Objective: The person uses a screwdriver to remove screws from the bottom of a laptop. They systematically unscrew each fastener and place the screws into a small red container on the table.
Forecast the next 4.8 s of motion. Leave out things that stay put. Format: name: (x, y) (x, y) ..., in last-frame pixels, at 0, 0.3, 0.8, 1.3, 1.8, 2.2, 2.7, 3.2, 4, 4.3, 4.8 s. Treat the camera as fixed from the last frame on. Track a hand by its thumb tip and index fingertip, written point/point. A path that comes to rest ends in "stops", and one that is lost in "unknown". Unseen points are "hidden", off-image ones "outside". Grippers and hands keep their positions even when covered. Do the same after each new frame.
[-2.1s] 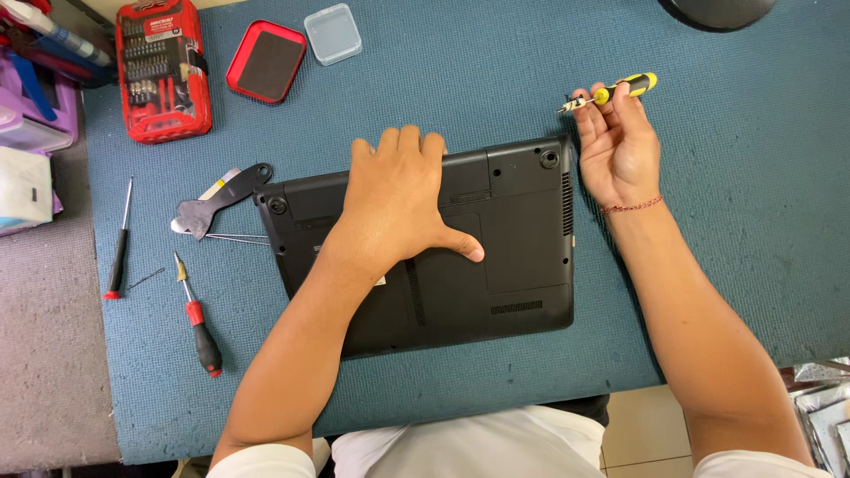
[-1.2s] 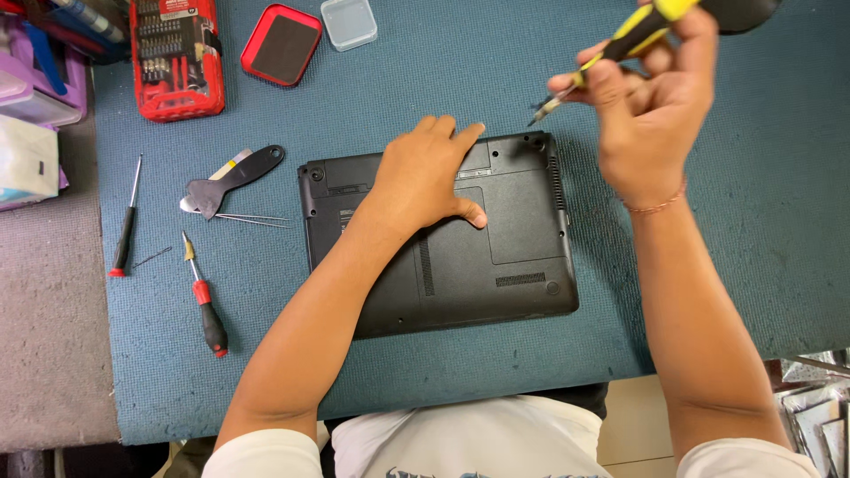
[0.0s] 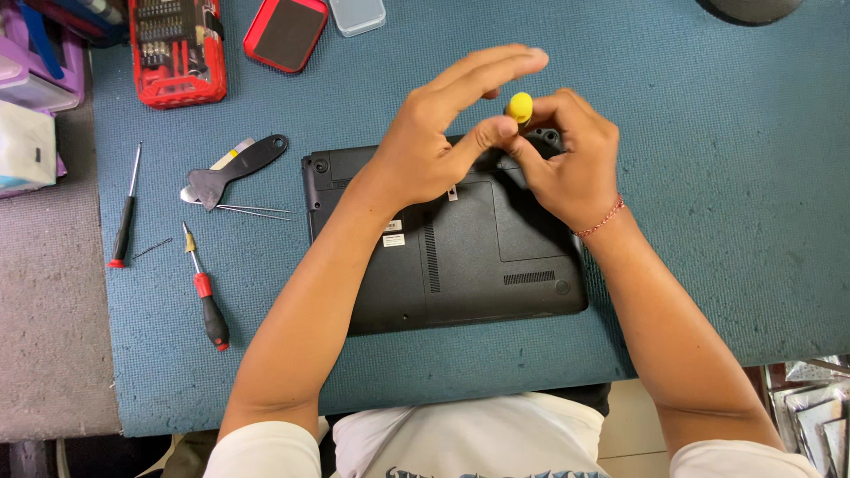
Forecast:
yellow and black screwdriver: (517, 119) (521, 121) (541, 105) (532, 93) (543, 107) (556, 112) (537, 118) (519, 121) (604, 73) (608, 73) (602, 82)
left hand: (516, 119)/(538, 65) (504, 109)/(549, 93) (560, 104)/(597, 80) (582, 86)/(579, 21) (583, 110)/(588, 60) (566, 105)/(577, 86) (571, 127)/(573, 85) (564, 129)/(567, 63) (482, 129)/(498, 113) (511, 125)/(516, 116) (527, 102)/(522, 104)
right hand: (504, 126)/(524, 121) (517, 129)/(515, 136) (532, 125)/(533, 94) (529, 119)/(538, 131) (527, 127)/(521, 133) (526, 121)/(530, 108) (509, 126)/(520, 114) (500, 137)/(510, 116) (602, 80)/(624, 37) (612, 75)/(631, 36) (596, 79)/(621, 67)

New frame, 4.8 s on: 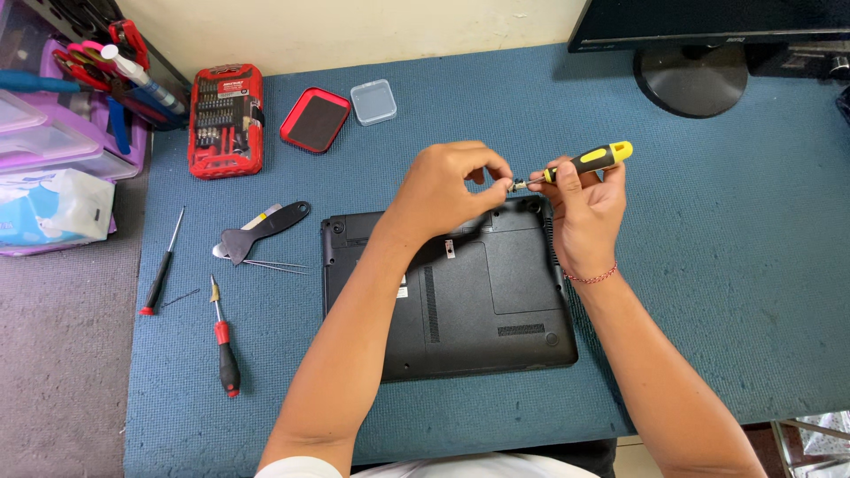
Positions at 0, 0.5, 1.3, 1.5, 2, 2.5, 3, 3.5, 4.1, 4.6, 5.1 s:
yellow and black screwdriver: (572, 166) (573, 168) (571, 161) (565, 165) (534, 176) (549, 166) (553, 159) (550, 159) (547, 169) (543, 162) (547, 168)
left hand: (509, 181)/(505, 183) (512, 189)/(511, 181) (466, 242)/(462, 222) (468, 241)/(462, 224) (474, 233)/(474, 208) (543, 161)/(571, 161) (564, 153)/(595, 132) (585, 160)/(558, 144) (552, 172)/(597, 152) (549, 160)/(567, 138) (565, 169)/(576, 144)
right hand: (567, 163)/(588, 154) (567, 165)/(584, 156) (555, 169)/(591, 137) (550, 172)/(585, 143) (521, 183)/(543, 164) (543, 184)/(541, 179) (549, 178)/(550, 165) (546, 185)/(547, 153) (549, 192)/(542, 172) (537, 183)/(529, 157) (532, 188)/(541, 172)

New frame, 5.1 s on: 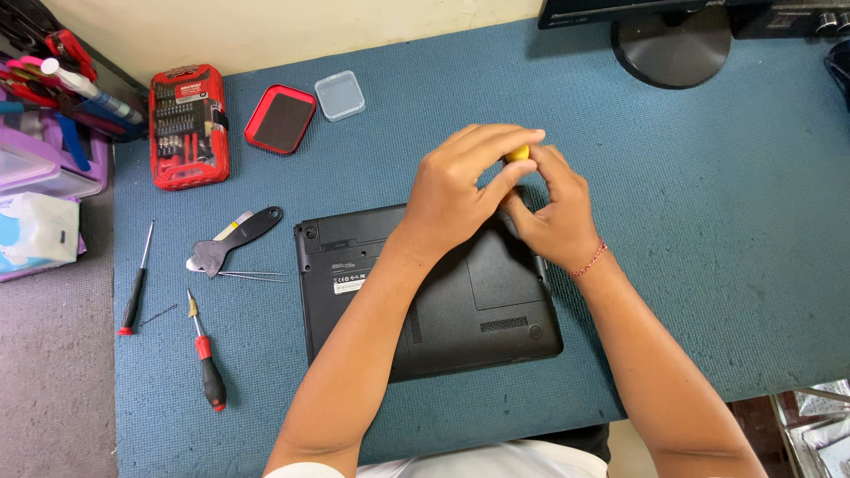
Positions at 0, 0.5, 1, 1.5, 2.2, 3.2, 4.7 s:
yellow and black screwdriver: (515, 159) (551, 140) (574, 128) (565, 138) (559, 143) (524, 157) (523, 158)
left hand: (532, 161)/(541, 134) (471, 156)/(497, 123) (490, 171)/(495, 170) (510, 166)/(511, 153) (504, 175)/(512, 154) (476, 160)/(484, 163) (291, 139)/(250, 142)
right hand: (505, 179)/(512, 162) (544, 147)/(566, 102) (576, 133)/(601, 102) (563, 138)/(592, 122) (552, 146)/(585, 113) (518, 159)/(557, 137) (521, 160)/(549, 146)

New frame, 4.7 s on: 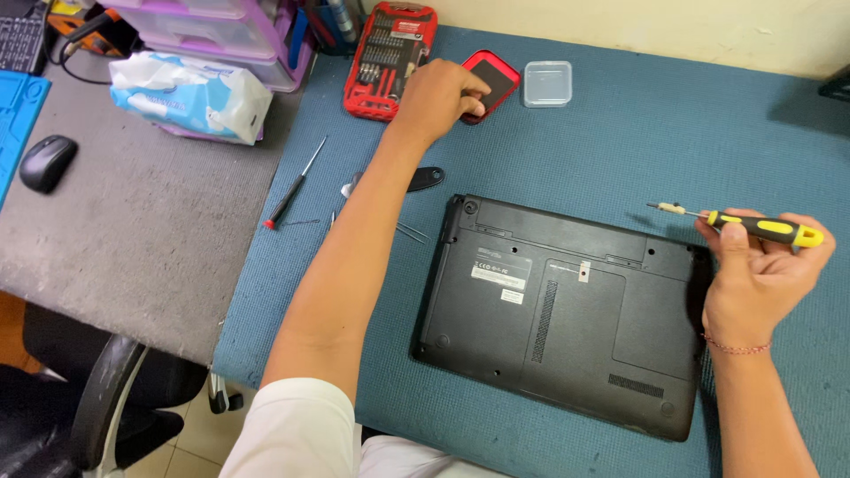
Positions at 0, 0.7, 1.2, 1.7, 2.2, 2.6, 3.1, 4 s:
black laptop: (564, 312) (564, 312) (564, 312) (564, 312) (568, 304) (575, 317) (607, 344) (669, 286)
yellow and black screwdriver: (738, 223) (752, 234) (751, 233) (743, 231) (752, 223) (754, 219) (797, 245) outside
left hand: (482, 109)/(454, 99) (693, 220)/(703, 221) (556, 123)/(578, 112) (467, 88)/(483, 72) (503, 197)/(515, 192) (487, 198)/(498, 192) (499, 242)/(496, 212) (570, 294)/(523, 224)
right hand: (735, 224)/(783, 224) (741, 236)/(799, 230) (746, 238)/(800, 237) (737, 232)/(791, 232) (760, 220)/(787, 220) (769, 209)/(777, 222) (807, 234)/(826, 246) outside

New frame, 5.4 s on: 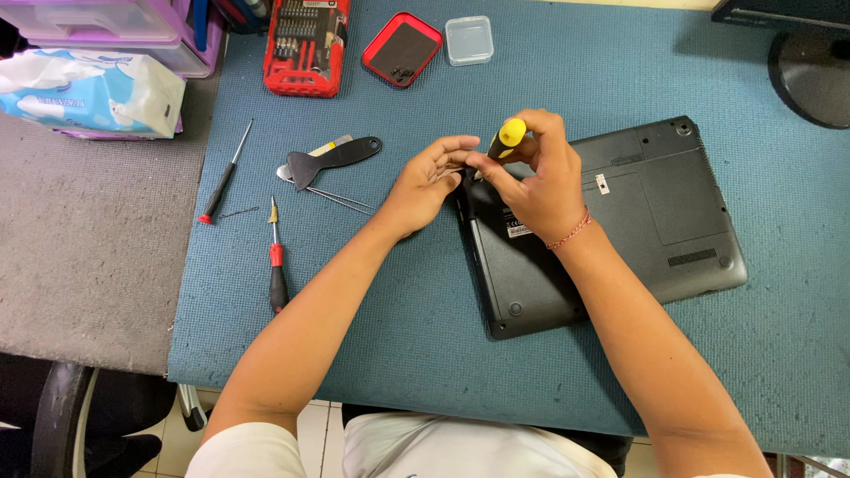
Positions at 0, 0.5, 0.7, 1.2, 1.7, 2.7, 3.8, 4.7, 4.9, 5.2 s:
yellow and black screwdriver: (501, 147) (499, 149) (498, 148) (504, 144) (502, 149) (499, 153) (487, 137) (483, 141) (491, 143) (491, 144)
left hand: (458, 178)/(476, 138) (465, 164)/(477, 132) (463, 123)/(480, 100) (507, 127)/(534, 114) (509, 136)/(534, 129) (512, 140)/(530, 139) (530, 144)/(477, 111) (485, 120)/(523, 107) (535, 154)/(496, 133) (472, 139)/(532, 130)
right hand: (478, 156)/(514, 119) (474, 157)/(525, 130) (466, 162)/(519, 129) (484, 156)/(520, 126) (481, 157)/(515, 125) (478, 157)/(521, 139) (482, 154)/(485, 131) (494, 152)/(490, 109) (468, 160)/(477, 144) (488, 154)/(495, 121)

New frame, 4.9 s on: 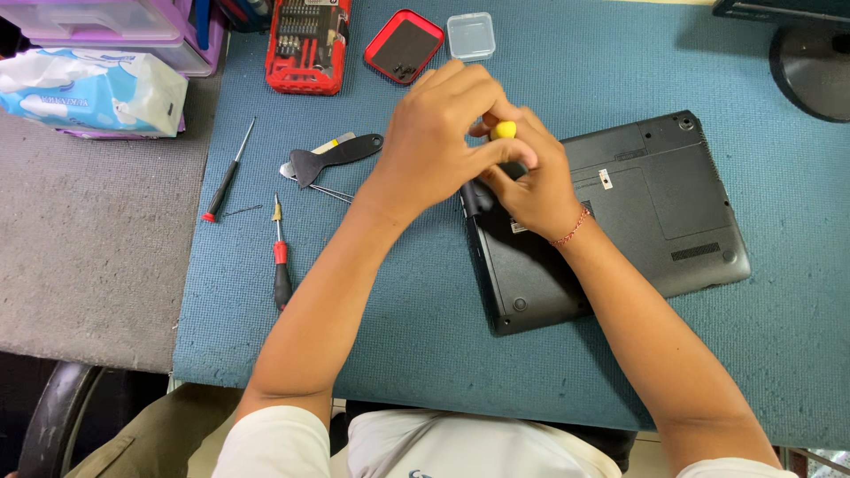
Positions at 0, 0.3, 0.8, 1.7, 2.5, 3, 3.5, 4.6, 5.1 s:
yellow and black screwdriver: (495, 138) (495, 140) (487, 133) (488, 142) (493, 132) (517, 121) (570, 93) (576, 97) (560, 92)
left hand: (539, 148)/(501, 127) (476, 134)/(537, 124) (507, 150)/(541, 97) (538, 154)/(463, 127) (509, 122)/(522, 100) (486, 94)/(488, 82) (480, 127)/(486, 131) (400, 72)/(407, 61) (493, 249)/(488, 142)
right hand: (472, 156)/(481, 139) (491, 150)/(499, 117) (488, 146)/(488, 119) (470, 161)/(465, 138) (475, 165)/(477, 129) (500, 141)/(506, 98) (556, 101)/(576, 68) (561, 106)/(585, 78) (548, 97)/(564, 74)

